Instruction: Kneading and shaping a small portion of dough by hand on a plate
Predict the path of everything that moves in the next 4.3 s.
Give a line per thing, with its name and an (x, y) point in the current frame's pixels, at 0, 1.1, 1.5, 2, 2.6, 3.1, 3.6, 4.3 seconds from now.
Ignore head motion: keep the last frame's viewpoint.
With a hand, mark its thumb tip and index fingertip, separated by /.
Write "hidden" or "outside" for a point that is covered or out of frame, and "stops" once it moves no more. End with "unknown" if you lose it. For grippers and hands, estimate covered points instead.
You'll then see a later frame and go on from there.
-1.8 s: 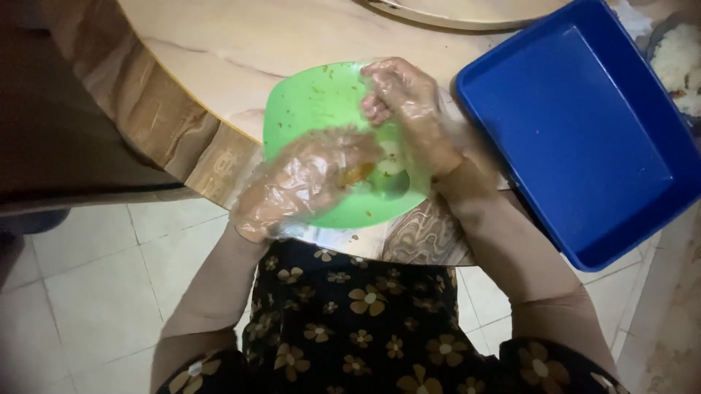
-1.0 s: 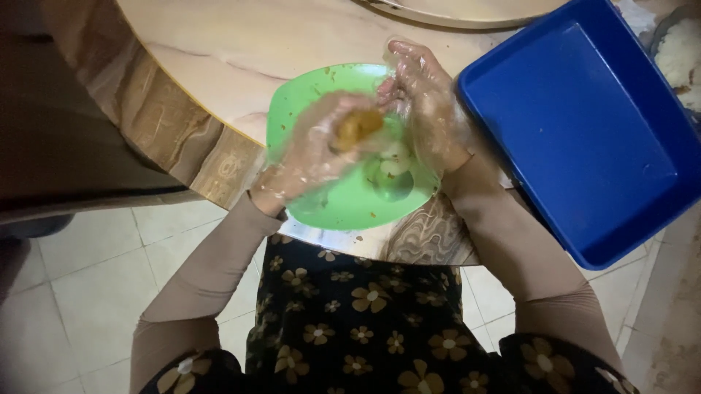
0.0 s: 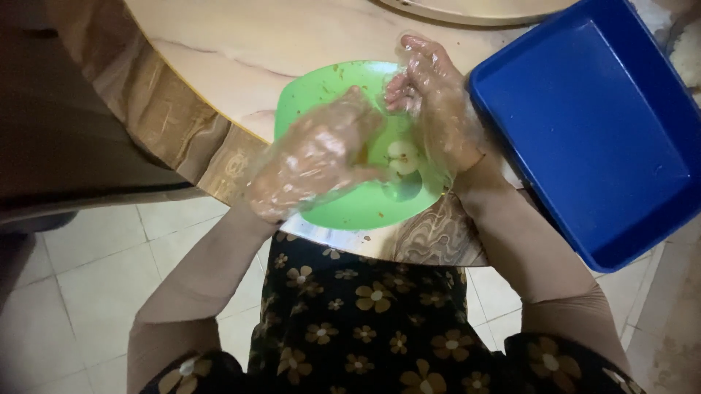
orange-brown dough lump: hidden (379, 153) (374, 140) (384, 138) hidden hidden (357, 136) (361, 110)
green plastic plate: (358, 144) (361, 146) (363, 143) (363, 144) (362, 144) (363, 145) (370, 149) (370, 153)
left hand: (368, 176)/(382, 122) (399, 157)/(385, 136) (415, 161)/(361, 83) (383, 144)/(389, 99) (395, 181)/(405, 142) (406, 138)/(406, 112) (372, 36)/(364, 18) (357, 17)/(363, 24)
right hand: (407, 50)/(397, 35) (413, 54)/(401, 38) (412, 55)/(402, 40) (407, 58)/(398, 41) (405, 60)/(398, 41) (403, 61)/(397, 42) (329, 180)/(331, 109) (334, 141)/(345, 96)

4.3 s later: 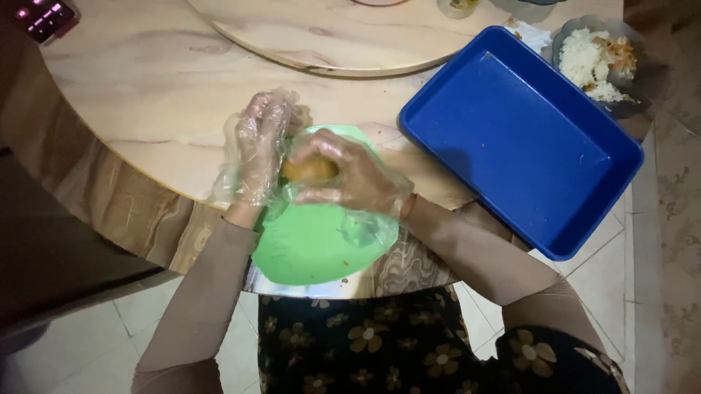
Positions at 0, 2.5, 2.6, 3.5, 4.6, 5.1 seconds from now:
orange-brown dough lump: (309, 170) (288, 205) (296, 201) (286, 204) (275, 209) (290, 219)
green plastic plate: (325, 205) (314, 202) stops
left hand: (286, 98)/(294, 100) (279, 100)/(283, 96) (280, 99)/(283, 98) (274, 103)/(280, 100) (272, 101)/(282, 98) (270, 94)/(278, 102)
right hand: (291, 201)/(292, 161) (306, 181)/(296, 185) (275, 189)/(282, 194) (308, 206)/(316, 190) (278, 212)/(249, 188) (301, 195)/(292, 197)

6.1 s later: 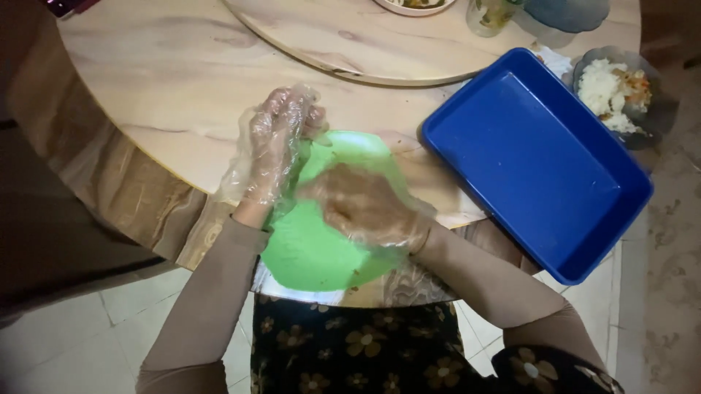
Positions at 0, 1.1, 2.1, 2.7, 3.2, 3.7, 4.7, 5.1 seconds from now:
orange-brown dough lump: (341, 212) (317, 219) (316, 232) (321, 200) (304, 219) (329, 211) (340, 220) (345, 224)
green plastic plate: (335, 210) (336, 211) (333, 213) (331, 212) (334, 212) (332, 224) stops
left hand: (303, 93)/(309, 97) (308, 95)/(315, 101) (302, 98)/(311, 101) (300, 100)/(313, 101) (302, 94)/(311, 104) (369, 185)/(360, 152) (396, 213)/(388, 202) (360, 216)/(345, 231)
right hand: (321, 208)/(308, 190) (315, 217)/(303, 203) (312, 246)/(287, 197) (308, 225)/(296, 182) (297, 225)/(282, 225) (350, 140)/(346, 148) (360, 131)/(356, 126) (357, 135)/(354, 128)

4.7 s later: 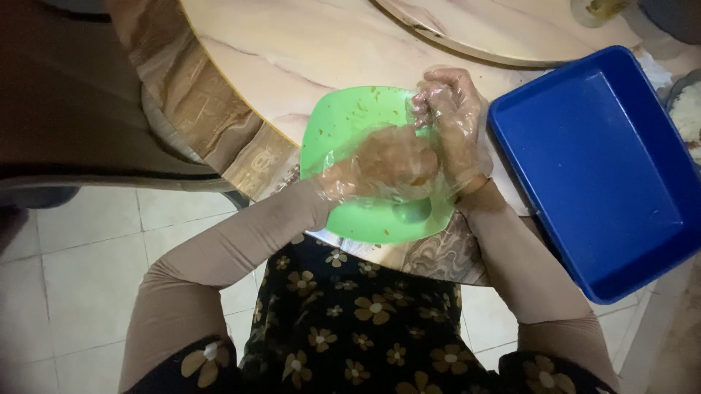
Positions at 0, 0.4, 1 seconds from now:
orange-brown dough lump: (387, 164) (389, 170) (408, 167)
left hand: (436, 182)/(431, 169) (406, 167)/(389, 176) (403, 140)/(390, 147)

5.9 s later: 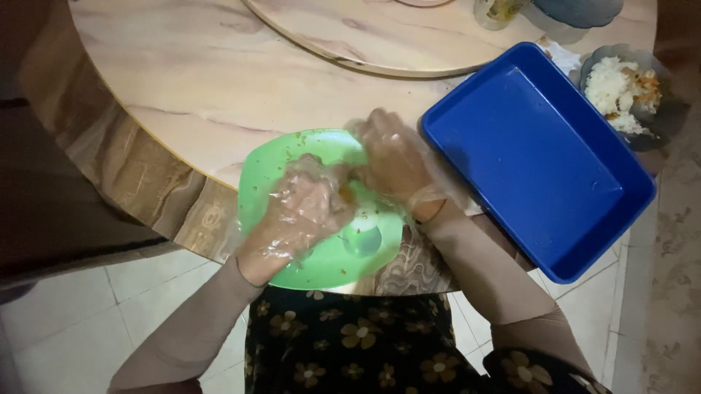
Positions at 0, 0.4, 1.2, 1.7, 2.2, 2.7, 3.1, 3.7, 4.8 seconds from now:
orange-brown dough lump: (346, 194) (338, 191) hidden hidden hidden hidden hidden (339, 182) hidden
green plastic plate: (321, 208) (319, 206) (318, 206) (327, 194) stops
left hand: (348, 190)/(347, 202) (343, 187)/(346, 186) (362, 203)/(343, 213) (379, 203)/(354, 197) (381, 215)/(358, 185) (369, 234)/(356, 203) (355, 207)/(341, 207) (354, 191)/(338, 198) (375, 235)/(370, 170)

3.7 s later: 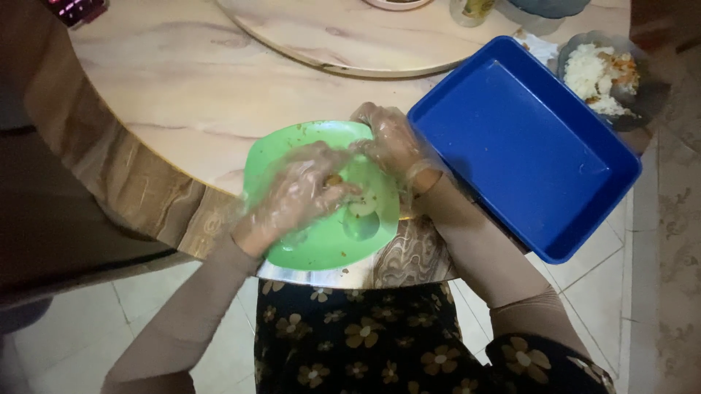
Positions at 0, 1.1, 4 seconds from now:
left hand: (348, 189)/(334, 197) (369, 228)/(361, 167) (317, 158)/(313, 185)

